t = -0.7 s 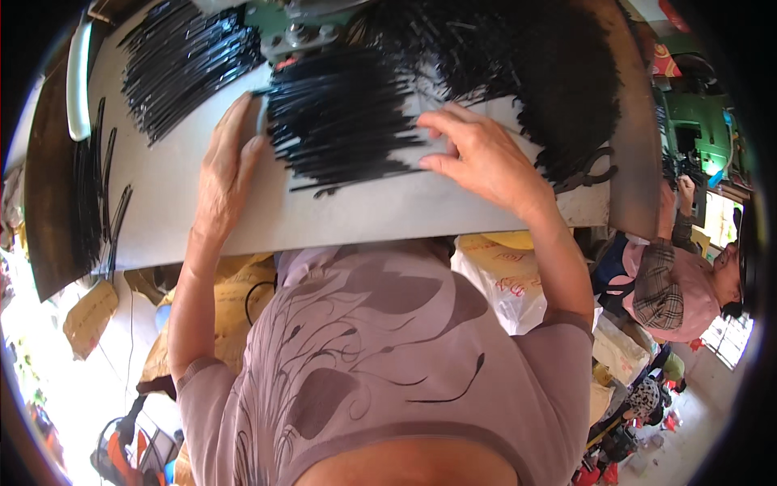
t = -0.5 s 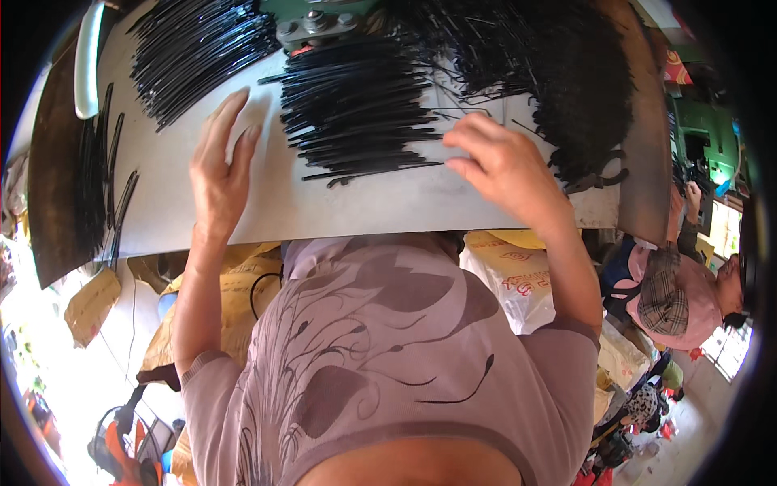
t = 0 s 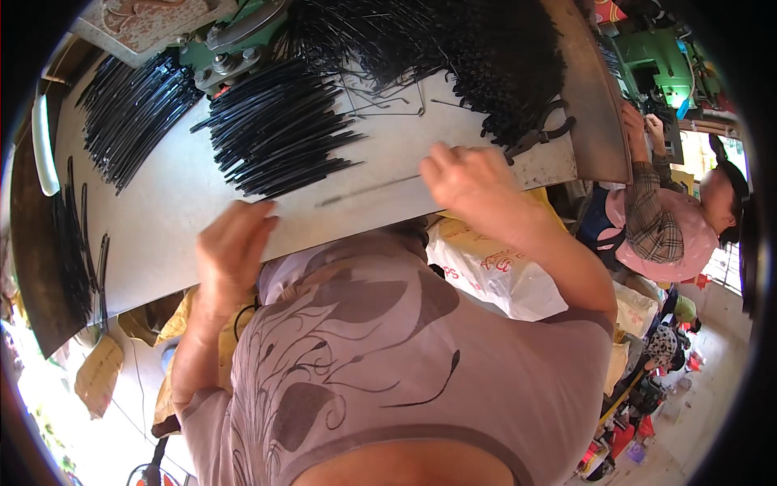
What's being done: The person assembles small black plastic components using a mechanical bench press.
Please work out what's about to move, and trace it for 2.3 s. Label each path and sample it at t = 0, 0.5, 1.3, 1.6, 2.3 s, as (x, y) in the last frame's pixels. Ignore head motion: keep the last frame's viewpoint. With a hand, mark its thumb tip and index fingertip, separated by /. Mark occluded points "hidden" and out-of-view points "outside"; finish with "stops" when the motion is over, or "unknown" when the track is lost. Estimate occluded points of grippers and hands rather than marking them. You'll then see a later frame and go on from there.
black-handled pliers: (540, 134) (540, 134) (540, 134) (540, 134) (608, 144)
black plastic stick: (313, 180) (313, 134) (352, 158) (322, 174) (314, 176)
left hand: (269, 222)/(270, 209) (303, 148)/(305, 130) (375, 118)/(377, 111) (356, 126)/(362, 129) (344, 138)/(347, 134)
right hand: (449, 183)/(446, 178) (453, 167)/(456, 153) (557, 141)/(554, 134) (536, 145)/(538, 137) (574, 152)/(577, 106)

